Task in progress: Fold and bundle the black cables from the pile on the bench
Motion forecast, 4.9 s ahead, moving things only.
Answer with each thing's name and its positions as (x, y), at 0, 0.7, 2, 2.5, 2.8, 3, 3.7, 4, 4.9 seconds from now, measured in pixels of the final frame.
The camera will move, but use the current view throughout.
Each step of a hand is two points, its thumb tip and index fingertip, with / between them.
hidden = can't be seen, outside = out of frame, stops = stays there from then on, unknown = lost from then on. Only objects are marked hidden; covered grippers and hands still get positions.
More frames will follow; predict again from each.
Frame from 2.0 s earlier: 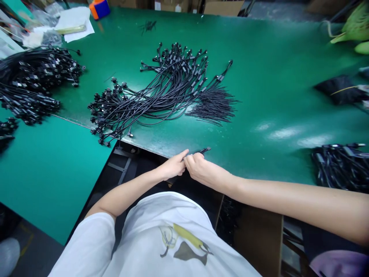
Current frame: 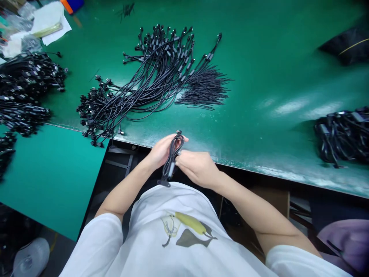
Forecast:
black cable: (172, 157) (180, 143) (195, 137) (216, 133) outside hidden hidden hidden hidden
black cable: hidden hidden hidden hidden hidden hidden (124, 104) (17, 24) outside
left hand: (180, 140)/(186, 148) (182, 153)/(189, 145) (179, 131)/(178, 113) (180, 126)/(183, 119) unknown
right hand: (179, 159)/(181, 166) (182, 150)/(186, 159) (198, 144)/(198, 140) (221, 140)/(221, 134) outside outside (133, 93)/(135, 95) unknown

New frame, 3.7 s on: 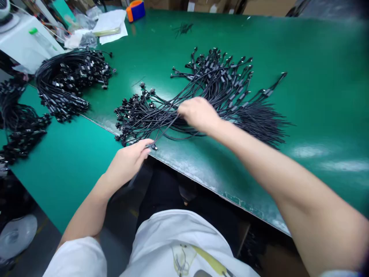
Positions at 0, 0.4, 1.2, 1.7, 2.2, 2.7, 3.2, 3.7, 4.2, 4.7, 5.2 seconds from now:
black cable: (172, 122) (118, 28) (143, 11) (196, 187) (204, 166) (212, 166) (209, 166) (225, 186) (231, 199) (237, 201) (243, 221)
left hand: (148, 150)/(152, 147) (101, 131)/(101, 142) (105, 163)/(109, 176) (186, 180)/(193, 181) (177, 169)/(186, 181) (188, 176)/(199, 177) (199, 172)/(205, 169) (228, 194)/(214, 201) (228, 204)/(212, 209) (230, 211)/(226, 205) (237, 212)/(232, 224)

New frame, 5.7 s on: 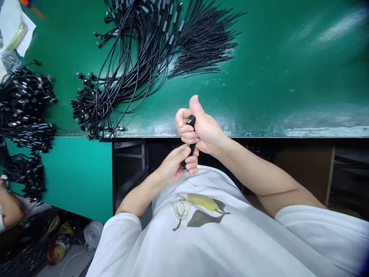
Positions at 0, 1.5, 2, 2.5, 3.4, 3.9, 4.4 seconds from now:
black cable: (191, 145) (164, 114) (174, 118) (179, 117) (186, 122) (171, 126) (176, 124)
black twist tie: hidden hidden (239, 10) (184, 126) hidden hidden hidden
left hand: (195, 148)/(197, 155) (168, 116)/(172, 124) (174, 121)/(175, 127) (179, 122)/(184, 112) (185, 133)/(185, 137) (168, 132)/(178, 134) (174, 141)/(180, 149)
right hand: (194, 87)/(182, 123) (219, 17)/(219, 23) (249, 4)/(250, 6) (187, 127)/(184, 129) (185, 134)/(191, 133) (172, 119)/(180, 128) (177, 123)/(185, 131)

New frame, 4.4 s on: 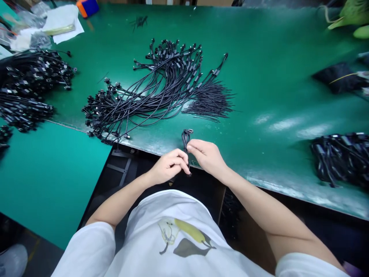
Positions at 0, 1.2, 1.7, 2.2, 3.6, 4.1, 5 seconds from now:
black cable: (187, 148) (259, 135) hidden hidden hidden hidden hidden
black cable: hidden hidden hidden hidden (135, 135) (179, 148) (164, 134)
left hand: (182, 161)/(185, 170) (193, 211)/(211, 186) unknown
right hand: (187, 148)/(190, 156) (267, 146)/(264, 142) (361, 151)/outside (161, 113)/(155, 112) unknown

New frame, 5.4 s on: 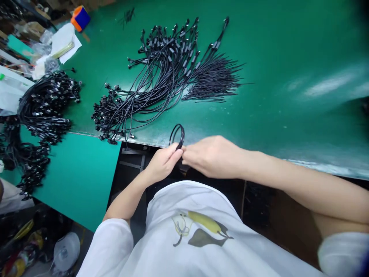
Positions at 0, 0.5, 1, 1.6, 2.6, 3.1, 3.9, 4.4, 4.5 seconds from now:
black cable: (178, 140) (185, 143) (191, 156) (190, 157) (196, 149) (202, 132) (183, 128) (184, 131) (190, 131)
black twist tie: hidden hidden hidden hidden hidden hidden (218, 91) (221, 99) (199, 129)
left hand: (181, 148)/(185, 154) (183, 147)/(181, 163) (186, 157)/(188, 164) (183, 158)/(197, 167) (197, 151)/(195, 160) (196, 142)/(195, 147) (186, 129)/(186, 138) (186, 133)/(188, 138) (188, 133)/(193, 133)
right hand: (187, 161)/(194, 165) (196, 129)/(195, 141) (193, 126)/(193, 138) (193, 121)/(179, 133) (188, 129)/(194, 139) (190, 121)/(192, 127) (227, 88)/(229, 90) (226, 103)/(224, 105) (208, 124)/(206, 127)

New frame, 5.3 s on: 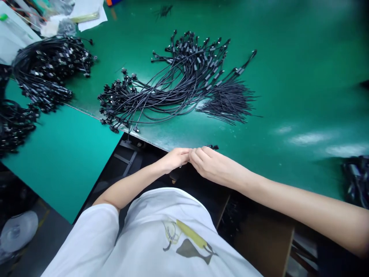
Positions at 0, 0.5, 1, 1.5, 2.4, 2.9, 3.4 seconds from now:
black cable: (209, 148) (202, 145) (195, 141) (185, 156) (188, 157) (189, 145) (190, 147)
left hand: (199, 156)/(192, 161) (192, 156)/(202, 156) (186, 146)/(195, 145) (188, 151)/(192, 158) (198, 158)/(193, 156) (192, 142)/(188, 139) (191, 133)/(186, 139)
right hand: (197, 160)/(195, 158) (201, 157)/(202, 160) (192, 146)/(193, 157) (190, 159)/(194, 167) (194, 152)/(198, 165) (194, 153)/(191, 147) (195, 150)/(194, 146)

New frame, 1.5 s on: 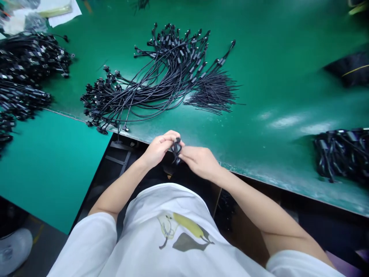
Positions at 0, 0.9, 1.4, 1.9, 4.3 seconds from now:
black cable: (176, 150) (180, 151) (179, 139) (181, 140) hidden
left hand: (178, 145)/(183, 151) (189, 150)/(185, 149) (181, 135)/(178, 133) (179, 127)/(176, 133) (90, 106)/(97, 117)
right hand: (182, 152)/(186, 160) (185, 145)/(190, 157) (185, 146)/(182, 140) (186, 143)/(184, 139) (183, 121)/(178, 118)

